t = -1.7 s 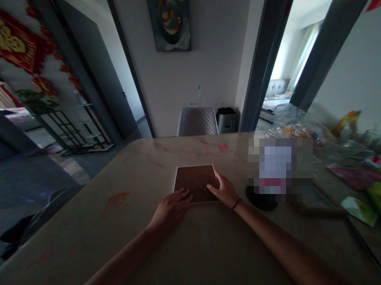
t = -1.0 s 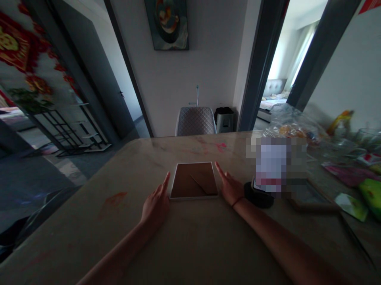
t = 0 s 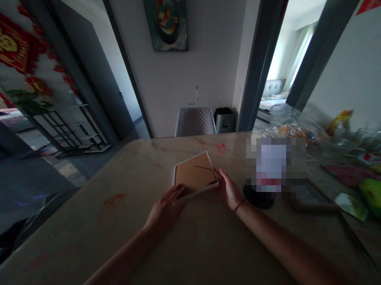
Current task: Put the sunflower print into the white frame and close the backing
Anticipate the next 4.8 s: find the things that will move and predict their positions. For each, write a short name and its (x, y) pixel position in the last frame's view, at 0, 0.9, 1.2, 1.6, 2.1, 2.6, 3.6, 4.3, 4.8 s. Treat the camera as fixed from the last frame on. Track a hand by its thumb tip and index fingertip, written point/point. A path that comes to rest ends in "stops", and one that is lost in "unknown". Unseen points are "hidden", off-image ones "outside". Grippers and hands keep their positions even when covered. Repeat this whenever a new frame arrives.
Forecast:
white picture frame: (195, 175) (177, 172) (180, 171) (186, 178) (185, 183) (191, 178) (199, 184) (194, 181) (196, 176)
sunflower print: hidden (179, 171) (181, 171) (186, 178) (186, 182) (191, 177) (199, 184) (194, 180) (195, 174)
left hand: (183, 203)/(184, 188) (177, 196)/(175, 199) (179, 196)/(179, 195) (168, 188)/(168, 184) (162, 188)/(163, 187) (172, 195)/(172, 189) (180, 194)/(176, 181) (180, 198)/(176, 194) (173, 191)/(169, 197)

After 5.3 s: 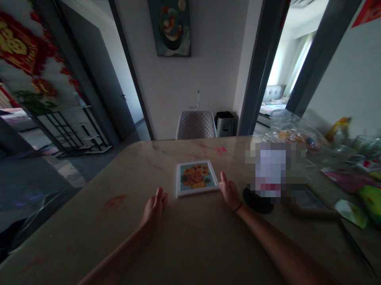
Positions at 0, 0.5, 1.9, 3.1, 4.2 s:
white picture frame: (196, 178) (196, 178) (192, 173) (179, 182) (203, 207)
sunflower print: (196, 177) (196, 177) (192, 173) (179, 182) (202, 204)
left hand: (161, 188)/(163, 207) (176, 197)/(178, 191) (173, 195)/(170, 187) (173, 206)/(189, 198) (177, 224)/(186, 215)
right hand: (219, 179)/(215, 181) (214, 182)/(215, 181) (212, 185)/(214, 181) (202, 198)/(198, 195) unknown

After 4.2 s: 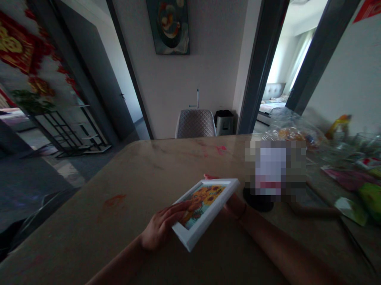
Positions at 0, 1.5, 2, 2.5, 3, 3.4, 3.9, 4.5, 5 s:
white picture frame: (202, 206) (186, 187) (194, 185) (192, 184) (192, 186) (190, 193) stops
brown backing board: hidden (186, 187) (194, 185) (192, 184) (192, 186) (190, 193) stops
left hand: (177, 224)/(185, 214) (158, 186)/(160, 189) (169, 189)/(169, 194) (168, 187)/(168, 196) (172, 189)/(173, 195) (171, 189)/(174, 193) stops

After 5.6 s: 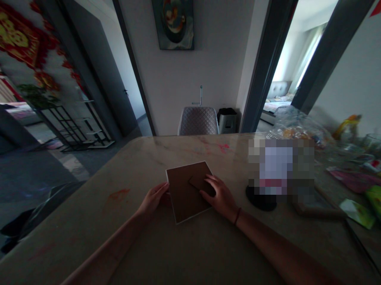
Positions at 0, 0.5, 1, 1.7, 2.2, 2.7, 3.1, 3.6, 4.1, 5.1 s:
white picture frame: (192, 191) (192, 190) (200, 183) (202, 184) (202, 184) (202, 184) (200, 183) (199, 184) (200, 185) (201, 187)
brown backing board: (192, 191) (193, 190) (200, 183) (202, 183) (202, 183) (202, 183) (200, 181) (198, 183) (196, 182) (204, 170)
left hand: (171, 184)/(177, 185) (171, 184)/(176, 187) (180, 194)/(179, 181) (188, 206)/(184, 186) (187, 205)/(183, 185) (186, 205)/(184, 186) (185, 203)/(183, 184) (186, 204)/(179, 179) (186, 204)/(172, 175) (178, 191)/(171, 176)
right hand: (202, 192)/(203, 180) (203, 190)/(204, 179) (207, 184)/(210, 176) (208, 185)/(209, 179) (209, 184)/(208, 179) (209, 184)/(208, 179) (207, 184)/(206, 178) (204, 184)/(203, 180) (203, 183)/(202, 178) (207, 178)/(201, 176)

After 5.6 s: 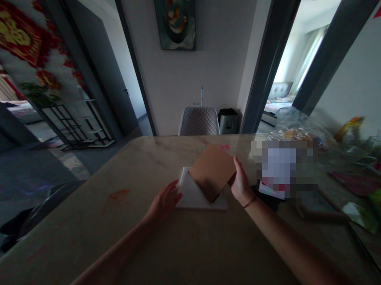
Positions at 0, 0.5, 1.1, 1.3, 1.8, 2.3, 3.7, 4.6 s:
white picture frame: (199, 186) (196, 183) (186, 175) (186, 175) (187, 175) (196, 191) stops
brown backing board: (213, 172) (214, 171) (229, 169) (227, 170) (233, 171) stops
sunflower print: (193, 189) (192, 186) (186, 175) (186, 175) (187, 175) (196, 191) stops
right hand: (235, 159)/(223, 158) (222, 171)/(219, 178) (226, 176)/(220, 164) (221, 182)/(219, 169) (215, 182)/(224, 172) (217, 180)/(216, 173) (213, 183)/(211, 178) (213, 184)/(210, 179)

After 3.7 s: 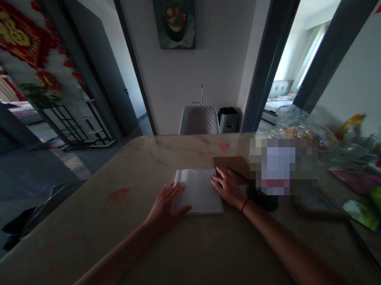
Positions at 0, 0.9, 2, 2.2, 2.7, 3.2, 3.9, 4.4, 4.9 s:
sunflower print: (196, 190) (196, 188) (193, 182) (193, 178) (192, 181) (192, 183) (192, 177) (194, 173) (188, 174)
left hand: (189, 208)/(185, 187) (190, 211)/(188, 189) (183, 205)/(192, 198) (191, 210)/(196, 203) (174, 186)/(179, 185) (177, 191)/(179, 185) (178, 189)/(179, 181) (175, 186)/(165, 170) (175, 199)/(189, 184)
right hand: (213, 181)/(211, 177) (213, 182)/(210, 178) (203, 196)/(195, 191) (205, 191)/(196, 183) (202, 196)/(193, 191) (198, 207)/(192, 196) (214, 172)/(213, 175) (214, 169)/(212, 170) (210, 173)/(209, 174)

